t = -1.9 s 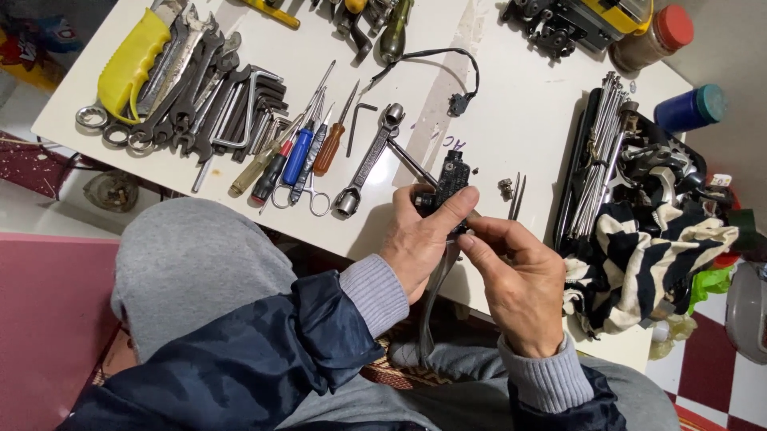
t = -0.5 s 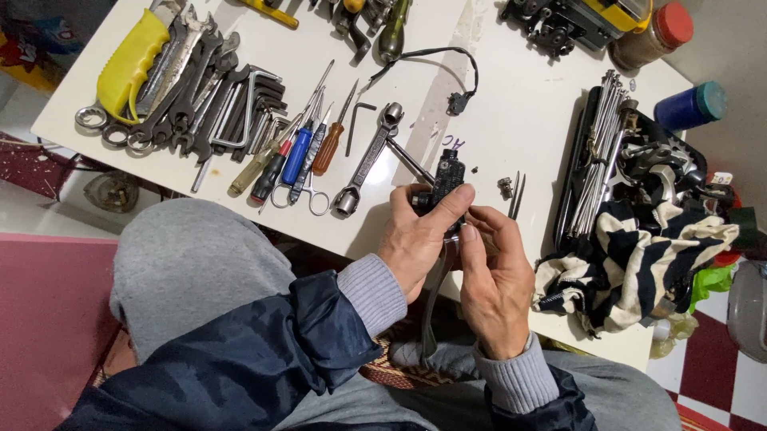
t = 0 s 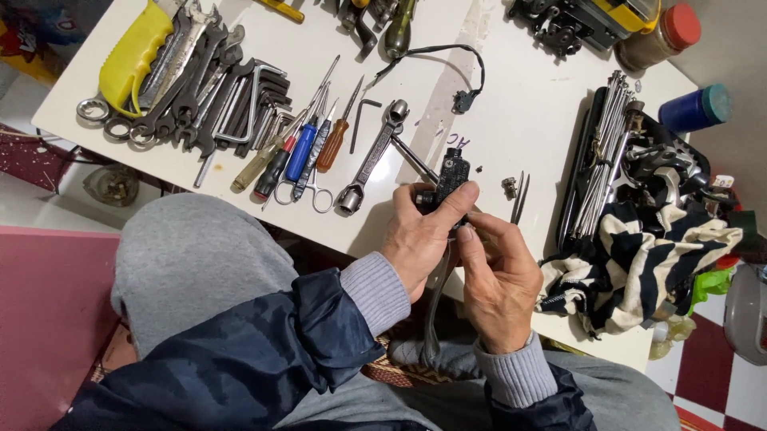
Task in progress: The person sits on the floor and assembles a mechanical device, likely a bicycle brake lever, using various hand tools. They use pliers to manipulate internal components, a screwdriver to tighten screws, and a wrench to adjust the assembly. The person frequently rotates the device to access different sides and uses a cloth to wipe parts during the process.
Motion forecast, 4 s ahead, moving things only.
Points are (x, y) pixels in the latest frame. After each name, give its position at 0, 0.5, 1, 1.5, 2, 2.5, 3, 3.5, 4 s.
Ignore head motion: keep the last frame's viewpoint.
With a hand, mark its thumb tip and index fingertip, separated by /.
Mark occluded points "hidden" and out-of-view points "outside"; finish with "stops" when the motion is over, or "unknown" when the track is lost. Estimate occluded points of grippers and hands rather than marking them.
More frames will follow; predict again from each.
black brake master cylinder with silver lever: (448, 211) (451, 209) (453, 211) (456, 211) (475, 209) (460, 206) (458, 212) stops
left hand: (469, 180)/(430, 193) (474, 178)/(434, 191) (475, 182)/(436, 196) (474, 183)/(445, 190) (475, 216)/(460, 174) (467, 211)/(446, 183) (469, 217)/(455, 185) (464, 230)/(456, 201) (463, 220)/(453, 205)
right hand: (467, 229)/(472, 211) (468, 224)/(479, 212) (466, 228)/(470, 206) (472, 227)/(482, 205) (476, 231)/(509, 206) (456, 240)/(491, 208) (455, 240)/(482, 218) (456, 243)/(479, 223) (469, 250)/(473, 227)

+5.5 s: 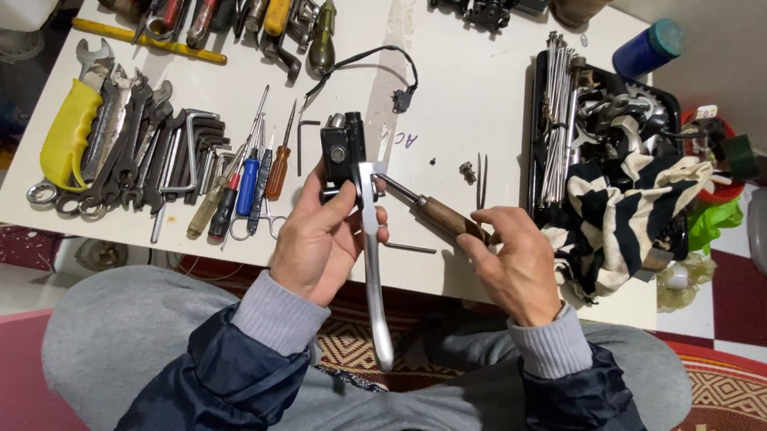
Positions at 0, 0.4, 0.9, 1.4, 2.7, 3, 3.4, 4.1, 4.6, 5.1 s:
black brake master cylinder with silver lever: (360, 189) (351, 184) (355, 182) (366, 191) (383, 197) (386, 200) (389, 201) stops
large wooden-handled screwdriver: (423, 204) (428, 203) (518, 192) (509, 197) (495, 195) stops
small metal nut: hidden hidden (455, 213) (455, 213) (422, 206) (412, 208) (413, 209) stops
left hand: (346, 181)/(347, 154) (337, 177)/(339, 153) (341, 175)/(340, 155) (353, 182)/(355, 165) (367, 186)/(373, 177) (370, 189)/(376, 178) (374, 191)/(380, 179) (377, 195)/(383, 176) stops
right hand: (463, 235)/(475, 214) (459, 240)/(467, 212) (509, 248)/(533, 235) (506, 230)/(520, 217) (427, 213)/(424, 196) (414, 215)/(413, 196) (416, 214)/(413, 197) (417, 217)/(413, 203) (419, 207)/(405, 223) (432, 213)/(426, 200)

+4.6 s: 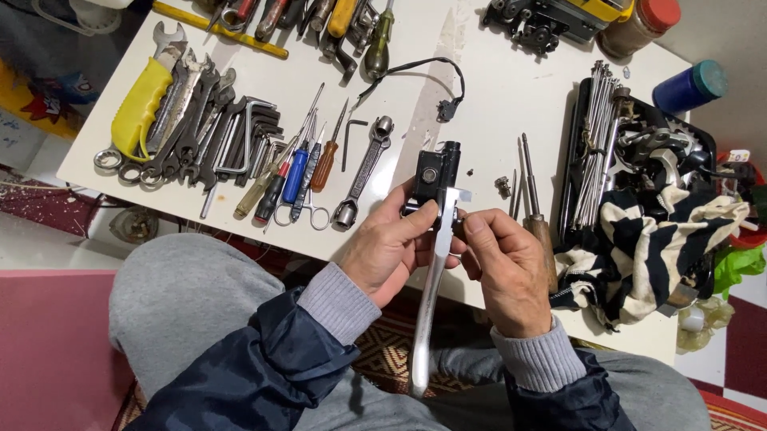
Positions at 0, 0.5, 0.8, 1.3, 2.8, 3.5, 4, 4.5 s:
right hand: (470, 216)/(452, 230) (481, 223)/(476, 210) (473, 222)/(462, 221) (471, 223)/(459, 222) (471, 224)/(461, 224) (467, 231)/(467, 214) (464, 232)/(463, 217) (465, 226)/(460, 221)

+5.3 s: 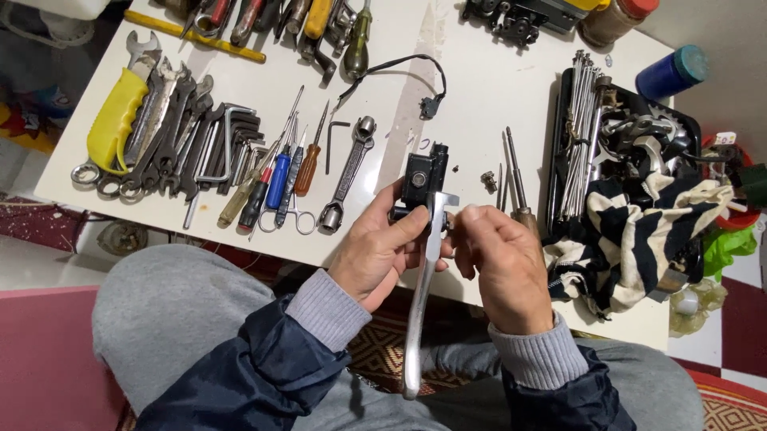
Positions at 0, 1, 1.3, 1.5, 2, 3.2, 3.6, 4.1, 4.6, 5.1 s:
black brake master cylinder with silver lever: (431, 213) (404, 200) (406, 198) (408, 199) (422, 213) (324, 180) (328, 181) (329, 180) (330, 176) (329, 172)
small black open-end wrench: hidden hidden hidden hidden hidden hidden (358, 144) (371, 153) (376, 145) (383, 140)
left hand: (423, 205)/(424, 181) (397, 190)/(395, 181) (400, 188)/(397, 181) (401, 190)/(399, 182) (417, 206)/(415, 195) (309, 171)/(307, 156) (315, 175)/(314, 159) (315, 174)/(314, 159) (318, 171)/(321, 169) (314, 167)/(313, 168)
right hand: (465, 213)/(453, 224) (486, 265)/(497, 254) (470, 271)/(480, 259) (467, 272)/(476, 261) (470, 258)/(474, 258) (363, 140)/(379, 123) (355, 138)/(372, 120) (373, 150)/(385, 120) (373, 158)/(380, 142) (378, 150)/(381, 138)

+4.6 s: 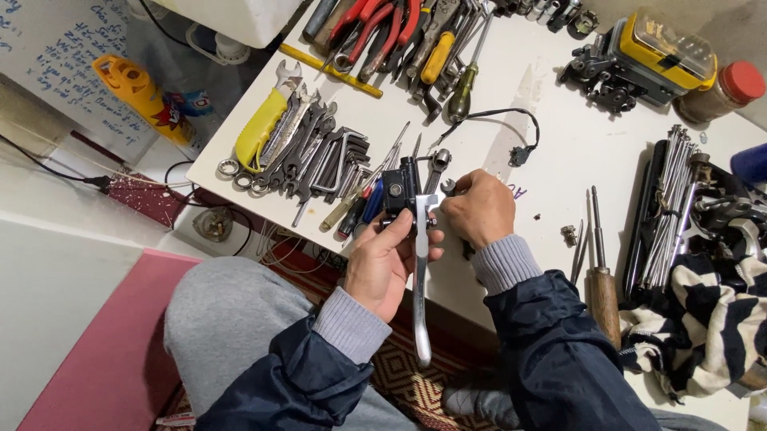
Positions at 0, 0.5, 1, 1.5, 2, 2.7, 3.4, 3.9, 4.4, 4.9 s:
black brake master cylinder with silver lever: (415, 218) (415, 215) (413, 216) (409, 216) (413, 218) (414, 219) (417, 218) (413, 218) (397, 207) (395, 199)
small black open-end wrench: (454, 195) (463, 192) (469, 186) (452, 274) (442, 266) (434, 254) (429, 238) (427, 240) (467, 199) hidden
left hand: (406, 213)/(406, 211) (404, 209)/(401, 209) (401, 207)/(393, 198) (399, 214)/(379, 191) (401, 220)/(373, 191) (411, 222)/(377, 190) (408, 222)/(377, 191) (413, 221)/(380, 190) (396, 208)/(386, 191) (387, 199)/(390, 189)
right hand: (450, 207)/(458, 193) (458, 201)/(461, 190) (463, 184)/(456, 182) (428, 249)/(430, 241) (422, 242)/(428, 233) (421, 241)/(430, 239) (419, 240)/(434, 234) (420, 246)/(431, 240) (443, 202)/(460, 196) (419, 184)/(455, 154)

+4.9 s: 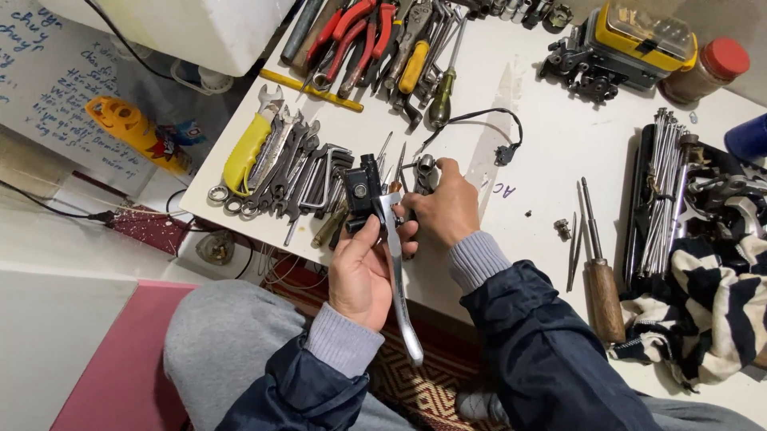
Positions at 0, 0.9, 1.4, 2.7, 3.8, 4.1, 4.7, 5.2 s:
black brake master cylinder with silver lever: (380, 217) (392, 218) (408, 224) (436, 234) (447, 242) (447, 242) (432, 239) (423, 239)
double-ended swivel socket wrench: (417, 195) (460, 244) (478, 267) (498, 279) (480, 317) (482, 323) (462, 315) (464, 318)
left hand: (372, 218)/(375, 208) (375, 220)/(397, 211) (391, 223)/(417, 217) (425, 233)/(437, 226) (444, 242)/(458, 242) (448, 246)/(444, 234) (441, 242)/(431, 241) (432, 240)/(421, 238)
right hand: (406, 199)/(439, 167) (456, 204)/(449, 206) (464, 266)/(457, 244) (472, 271)/(464, 245) (463, 283)/(461, 248) (468, 289)/(465, 252) (453, 281)/(446, 274) (428, 325)/(444, 300)

